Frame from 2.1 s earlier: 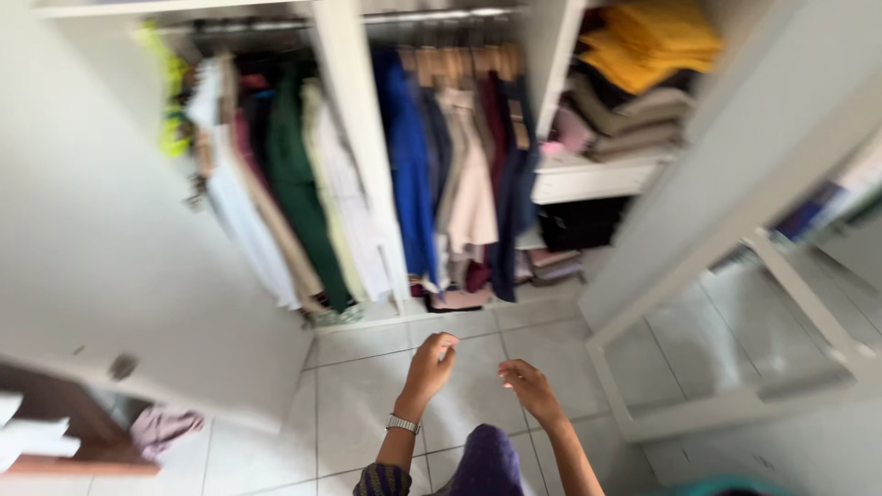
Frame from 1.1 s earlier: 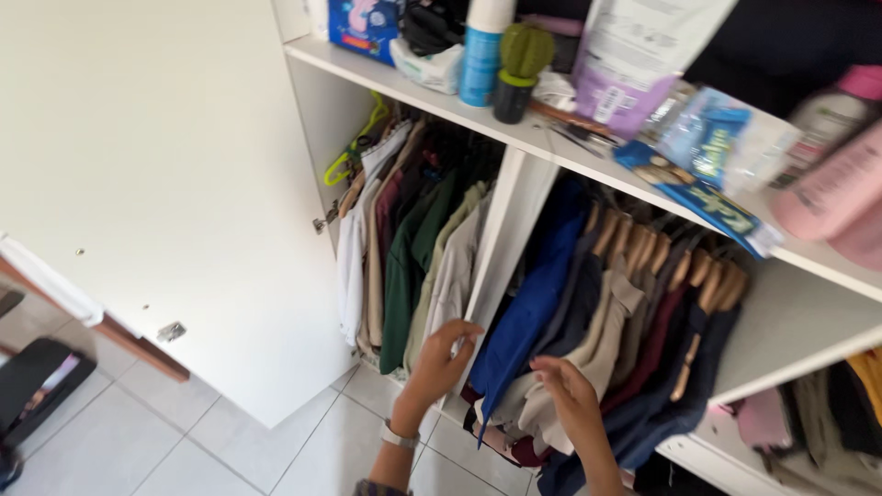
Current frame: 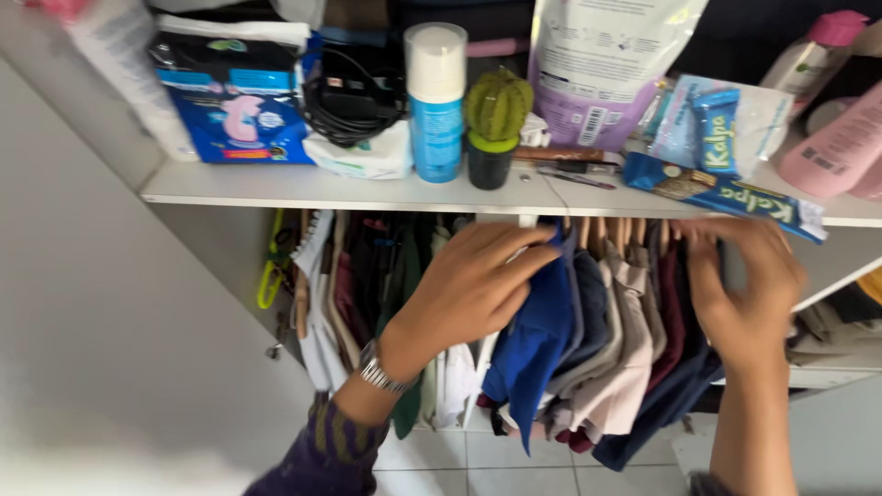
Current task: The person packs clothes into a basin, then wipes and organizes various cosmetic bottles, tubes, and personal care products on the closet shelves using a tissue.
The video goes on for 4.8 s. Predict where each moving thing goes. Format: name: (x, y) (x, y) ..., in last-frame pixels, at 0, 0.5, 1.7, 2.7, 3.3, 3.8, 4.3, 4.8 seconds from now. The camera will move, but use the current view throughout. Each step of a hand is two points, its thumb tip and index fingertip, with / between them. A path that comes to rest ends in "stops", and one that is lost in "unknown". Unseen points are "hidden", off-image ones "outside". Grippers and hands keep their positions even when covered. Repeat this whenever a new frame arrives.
crumpled white tissue: (533, 131) hidden (534, 307) hidden (489, 340) (540, 350) (562, 329) (573, 327)
long blue Kalpa wafer bar: (724, 196) (724, 196) (678, 196) (592, 296) (531, 357) (569, 356) (579, 309) (589, 307)
clear packet with small Kalpa snack: (717, 128) (717, 128) (717, 128) (717, 128) (690, 153) (726, 251) (674, 354) (646, 377)
left hand: (527, 274)/(547, 252) (547, 238)/(556, 202) (532, 317)/(561, 312) (629, 298)/(635, 278) (544, 343)/(551, 319) (612, 338)/(608, 327) (657, 320)/(649, 315) (660, 330)/(649, 330)
right hand: (708, 236)/(692, 228) (561, 146)/(562, 121) (726, 233)/(741, 174) (677, 347)/(674, 305) (718, 178)/(792, 151) (756, 296)/(765, 264) (698, 402)/(724, 351) (702, 392)/(687, 379)

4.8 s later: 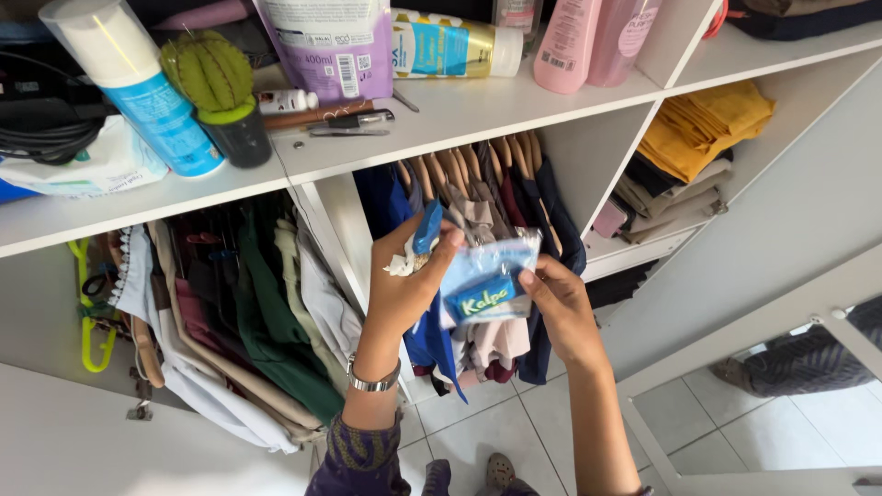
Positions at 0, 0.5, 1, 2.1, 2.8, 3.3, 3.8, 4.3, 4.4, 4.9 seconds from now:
crumpled white tissue: (401, 263) (406, 275) (387, 296) (395, 287) (382, 307) (388, 311) (393, 312) (396, 316) (402, 316) (394, 311)
long blue Kalpa wafer bar: (426, 241) (431, 266) (423, 285) (419, 258) (415, 281) (423, 286) (429, 290) (433, 292) (439, 292) (426, 288)
clear packet with small Kalpa snack: (488, 282) (496, 280) (503, 295) (490, 279) (467, 286) (467, 297) (472, 302) (465, 300) (466, 304) (459, 299)
left hand: (455, 233)/(453, 237) (466, 272)/(462, 254) (461, 276)/(454, 272) (451, 248)/(439, 244) (439, 262)/(435, 255) (434, 290)/(434, 265) (439, 297)/(437, 268) (440, 303)/(436, 269) (444, 297)/(441, 270) (434, 294)/(429, 263)
right hand: (523, 274)/(512, 269) (523, 262)/(519, 261) (552, 273)/(541, 269) (538, 250)/(555, 234) (513, 272)/(515, 230) (489, 287)/(487, 278) (498, 292)/(495, 288) (494, 298)/(499, 286) (489, 309)/(502, 298) (497, 303)/(509, 292)

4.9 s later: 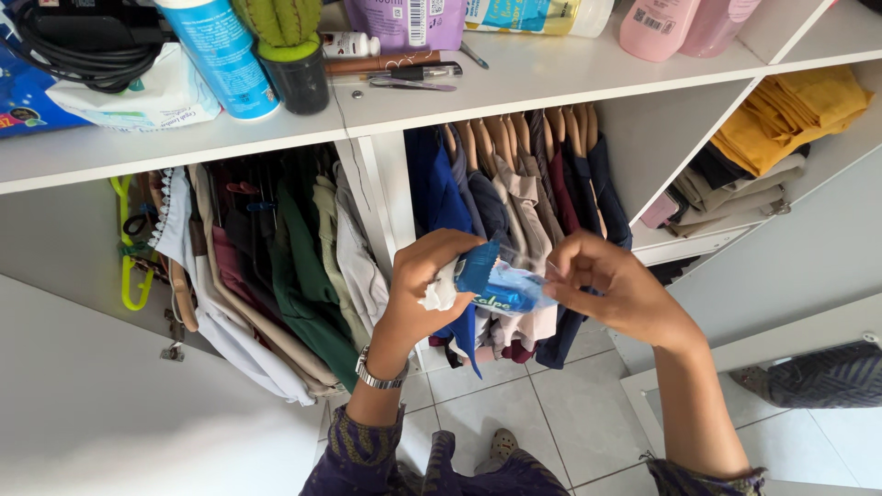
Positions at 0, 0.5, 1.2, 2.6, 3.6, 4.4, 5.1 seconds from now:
crumpled white tissue: (440, 289) (429, 290) (446, 306) (452, 301) (450, 299) (434, 263) (437, 293)
long blue Kalpa wafer bar: (475, 269) (466, 263) (484, 282) (487, 277) (486, 274) (465, 238) (470, 266)
clear packet with small Kalpa snack: (513, 284) (512, 290) (523, 268) (524, 297) (529, 287) (520, 282) (515, 282)
left hand: (482, 276)/(482, 243) (490, 261)/(479, 245) (492, 282)/(490, 254) (496, 288)/(490, 254) (493, 285)/(489, 252) (493, 246)/(489, 236) (475, 275)/(476, 249)
right hand: (547, 291)/(561, 281) (558, 278)/(548, 270) (554, 273)/(550, 248) (558, 313)/(565, 301) (565, 281)/(561, 296) (567, 242)/(557, 254) (563, 254)/(555, 261)

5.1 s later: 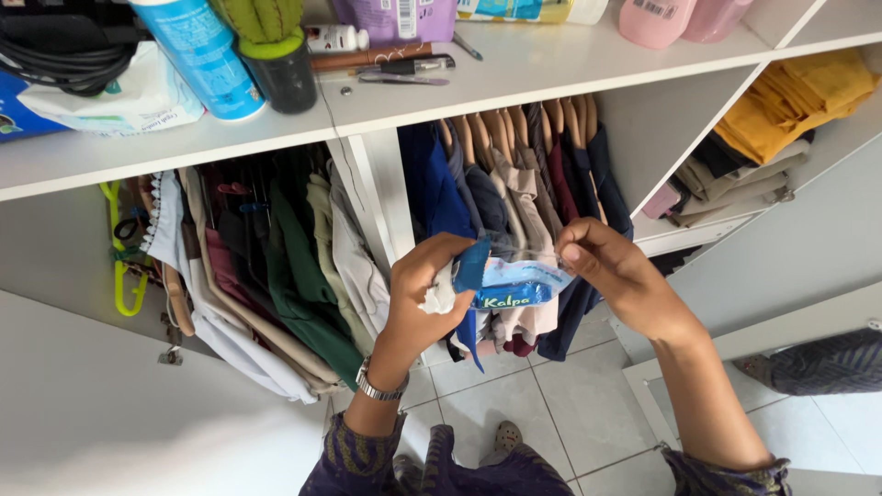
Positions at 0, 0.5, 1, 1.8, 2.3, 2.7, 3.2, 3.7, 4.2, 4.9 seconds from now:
crumpled white tissue: (438, 293) (434, 292) (464, 295) (511, 337) (478, 346) (455, 341) (458, 321) (487, 317) (473, 324) hidden
long blue Kalpa wafer bar: (471, 266) (464, 264) (494, 266) (537, 305) (499, 305) (476, 303) (480, 294) (503, 282) (496, 296) (403, 272)
clear packet with small Kalpa snack: (518, 281) (525, 278) (565, 272) (601, 303) (556, 300) (537, 291) (555, 280) (557, 289) (559, 294) (460, 288)
left hand: (477, 275)/(477, 248) (494, 258)/(485, 251) (525, 255)/(521, 253) (561, 292)/(559, 271) (521, 293)/(520, 269) (508, 292)/(501, 280) (517, 286)/(506, 274) (522, 280)/(512, 268) (517, 297)/(512, 285) (405, 270)/(454, 268)
right hand: (566, 252)/(558, 258) (561, 271)/(554, 250) (610, 254)/(603, 245) (620, 246)/(615, 243) (586, 254)/(583, 226) (570, 260)/(575, 234) (584, 249)/(578, 238) (584, 261)/(575, 242) (593, 267)/(591, 262) (514, 267)/(513, 256)

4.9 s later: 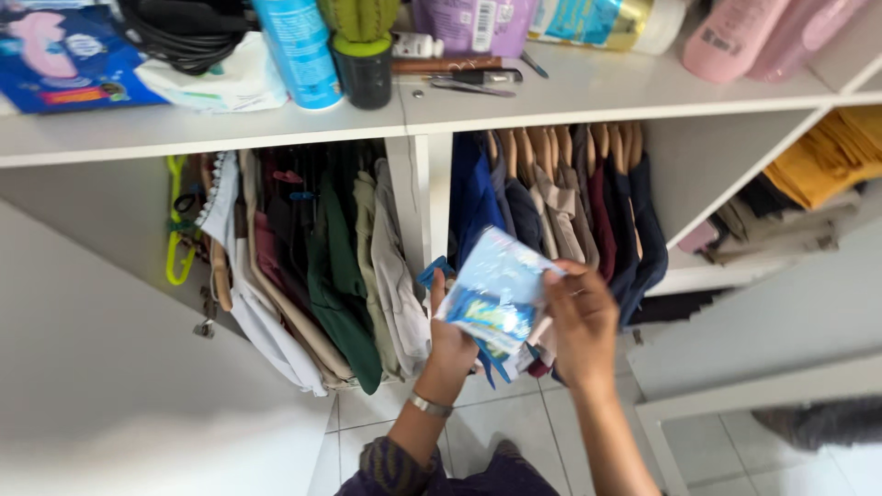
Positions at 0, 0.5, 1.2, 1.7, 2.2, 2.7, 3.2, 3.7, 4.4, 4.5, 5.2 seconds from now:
crumpled white tissue: hidden hidden hidden (695, 427) (627, 378) (677, 297) (677, 281) (667, 292) (606, 266) (594, 261) (438, 197)
long blue Kalpa wafer bar: (438, 276) (466, 292) (579, 333) (746, 384) (738, 279) hidden hidden hidden hidden hidden hidden
clear packet with small Kalpa snack: (496, 292) (510, 339) (621, 397) (785, 456) (770, 323) (688, 222) (676, 222) (687, 225) stops
left hand: (440, 274)/(487, 277) (462, 290)/(490, 299) (564, 335)/(590, 359) (687, 384)/(708, 396) (628, 352)/(642, 350) (675, 290)/(687, 296) (676, 265)/(687, 271) (665, 270)/(676, 269) (587, 293)/(587, 282) (569, 292)/(571, 283) (466, 160)/(472, 145)
right hand: (551, 275)/(550, 265) (540, 338)/(536, 340) (639, 401)/(622, 397) (802, 466)/(776, 447) (775, 325)/(774, 328) (694, 239)/(700, 232) (669, 247)/(692, 229) (702, 248)/(712, 239) (716, 266)/(722, 276) (689, 254)/(698, 263) (553, 6)/outside

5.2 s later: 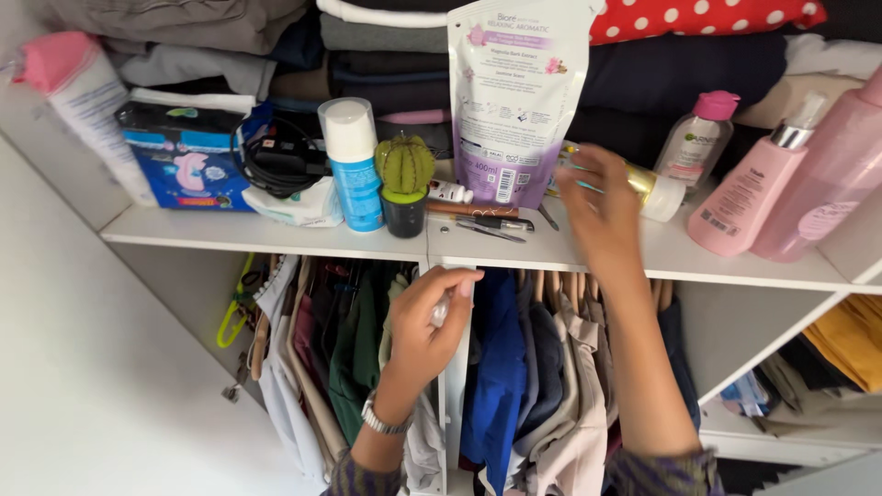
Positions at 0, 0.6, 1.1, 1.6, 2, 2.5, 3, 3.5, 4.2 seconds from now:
crumpled white tissue: (440, 311) (434, 305) hidden hidden hidden hidden (726, 433) (698, 456) (725, 448)
white and purple Biore refill pouch: (514, 103) (590, 78) (704, 374) outside (869, 458) (844, 459) (786, 415) (725, 389) (741, 387)
left hand: (468, 286)/(476, 275) (461, 287)/(469, 278) (573, 395)/(599, 368) outside/(737, 453) outside/(770, 438) outside/(765, 458) (749, 441)/(724, 430) (720, 457)/(711, 460) (745, 457)/(733, 451)
right hand: (566, 176)/(580, 156) (599, 90)/(590, 108) (664, 331)/(653, 320) (763, 455)/(744, 446) outside (856, 479)/(846, 473) (808, 443)/(806, 435) (738, 398)/(735, 396) (729, 403)/(784, 393)

